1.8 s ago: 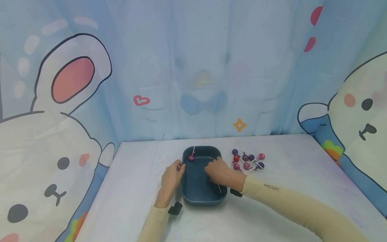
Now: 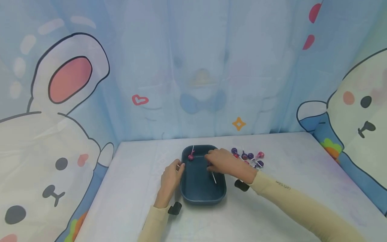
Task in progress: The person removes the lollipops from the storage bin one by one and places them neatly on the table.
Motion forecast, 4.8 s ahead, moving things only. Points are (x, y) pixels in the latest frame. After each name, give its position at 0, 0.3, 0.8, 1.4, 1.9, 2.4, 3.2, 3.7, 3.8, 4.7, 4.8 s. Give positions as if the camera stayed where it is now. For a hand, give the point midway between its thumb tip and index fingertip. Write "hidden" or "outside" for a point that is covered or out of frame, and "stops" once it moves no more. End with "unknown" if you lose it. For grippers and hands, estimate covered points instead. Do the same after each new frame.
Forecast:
purple lollipop: (212, 173) (215, 163) (228, 158) (253, 154) (262, 157) (265, 159) hidden hidden hidden (265, 159) (265, 159)
right hand: (218, 165) (223, 160) (237, 157) (259, 154) (269, 155) (273, 158) (269, 152) (254, 146) (251, 146) (220, 145) (217, 146)

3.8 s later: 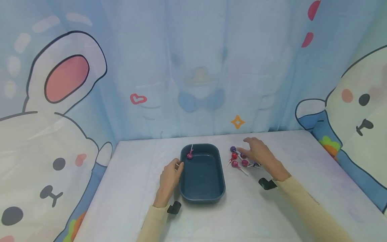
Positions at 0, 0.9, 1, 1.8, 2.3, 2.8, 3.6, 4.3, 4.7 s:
pink lollipop: (190, 155) (190, 155) (190, 155) (190, 155) (188, 156) (187, 159) (192, 156) (207, 153) (221, 153)
right hand: (250, 144) (219, 144) (216, 145) (204, 155) (200, 158) (199, 159) (204, 156) (218, 153) (231, 153)

